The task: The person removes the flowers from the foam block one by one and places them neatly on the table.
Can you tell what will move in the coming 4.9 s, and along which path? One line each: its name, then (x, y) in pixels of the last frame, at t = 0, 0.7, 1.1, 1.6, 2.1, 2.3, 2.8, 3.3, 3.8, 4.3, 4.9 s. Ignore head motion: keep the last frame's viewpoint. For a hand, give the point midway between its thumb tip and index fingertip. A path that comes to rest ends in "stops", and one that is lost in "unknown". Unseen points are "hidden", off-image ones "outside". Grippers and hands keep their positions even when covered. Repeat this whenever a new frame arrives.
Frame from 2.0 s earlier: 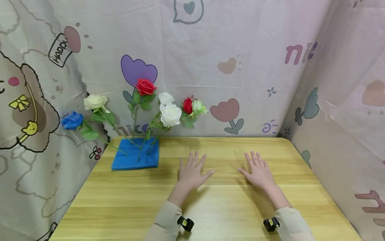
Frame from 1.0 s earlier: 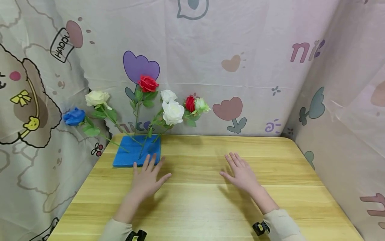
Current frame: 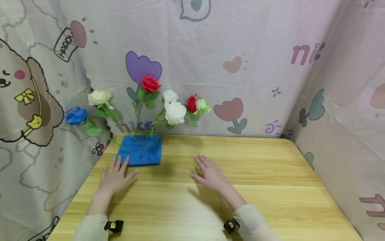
large white rose: (168, 126) (168, 126) (168, 126) (168, 126) (168, 126) (168, 126) (163, 125) (169, 124) (175, 122) (179, 119) (181, 115)

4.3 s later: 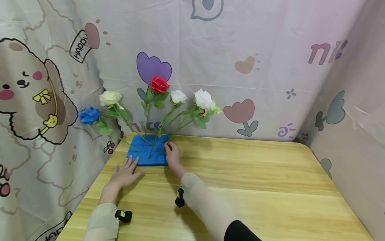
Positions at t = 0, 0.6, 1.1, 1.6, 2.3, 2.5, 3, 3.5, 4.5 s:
large white rose: (188, 120) (190, 117) (190, 115) (201, 117) (226, 124) (232, 129) (252, 140) (271, 146) (301, 164)
right hand: (159, 146) (166, 151) (173, 154) (188, 157) (215, 165) (224, 168) (245, 178) (265, 186) (303, 196)

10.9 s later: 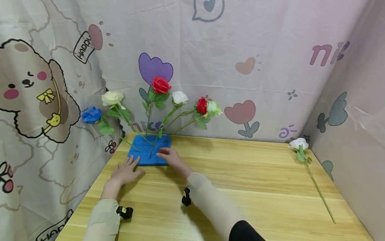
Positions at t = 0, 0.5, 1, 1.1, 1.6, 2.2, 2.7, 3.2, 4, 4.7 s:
white rose with leafy stem: (165, 124) (165, 124) (164, 123) (164, 124) (169, 126) (175, 128) (178, 128) (180, 127) (201, 124) (224, 125)
right hand: (153, 152) (147, 152) (146, 153) (146, 152) (146, 153) (148, 154) (151, 158) (160, 159) (183, 158) (207, 162)

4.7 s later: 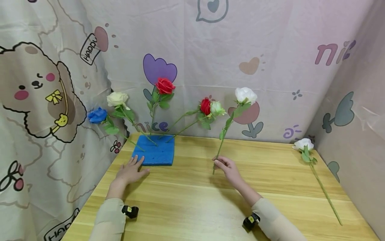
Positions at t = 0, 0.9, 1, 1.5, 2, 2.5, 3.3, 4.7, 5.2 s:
white rose with leafy stem: (228, 125) (260, 133) (263, 133) (276, 138) (280, 149) (289, 161) (296, 174) (291, 173) (291, 173)
right hand: (211, 162) (244, 172) (246, 172) (262, 178) (275, 185) (288, 192) (302, 198) (290, 177) (267, 165)

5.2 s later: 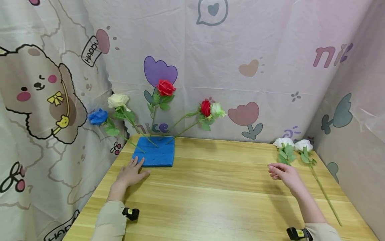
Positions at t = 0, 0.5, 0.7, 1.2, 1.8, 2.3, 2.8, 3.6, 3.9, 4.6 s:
right hand: (267, 166) (242, 160) (231, 159) (208, 154) (186, 148) (173, 143) (169, 139) stops

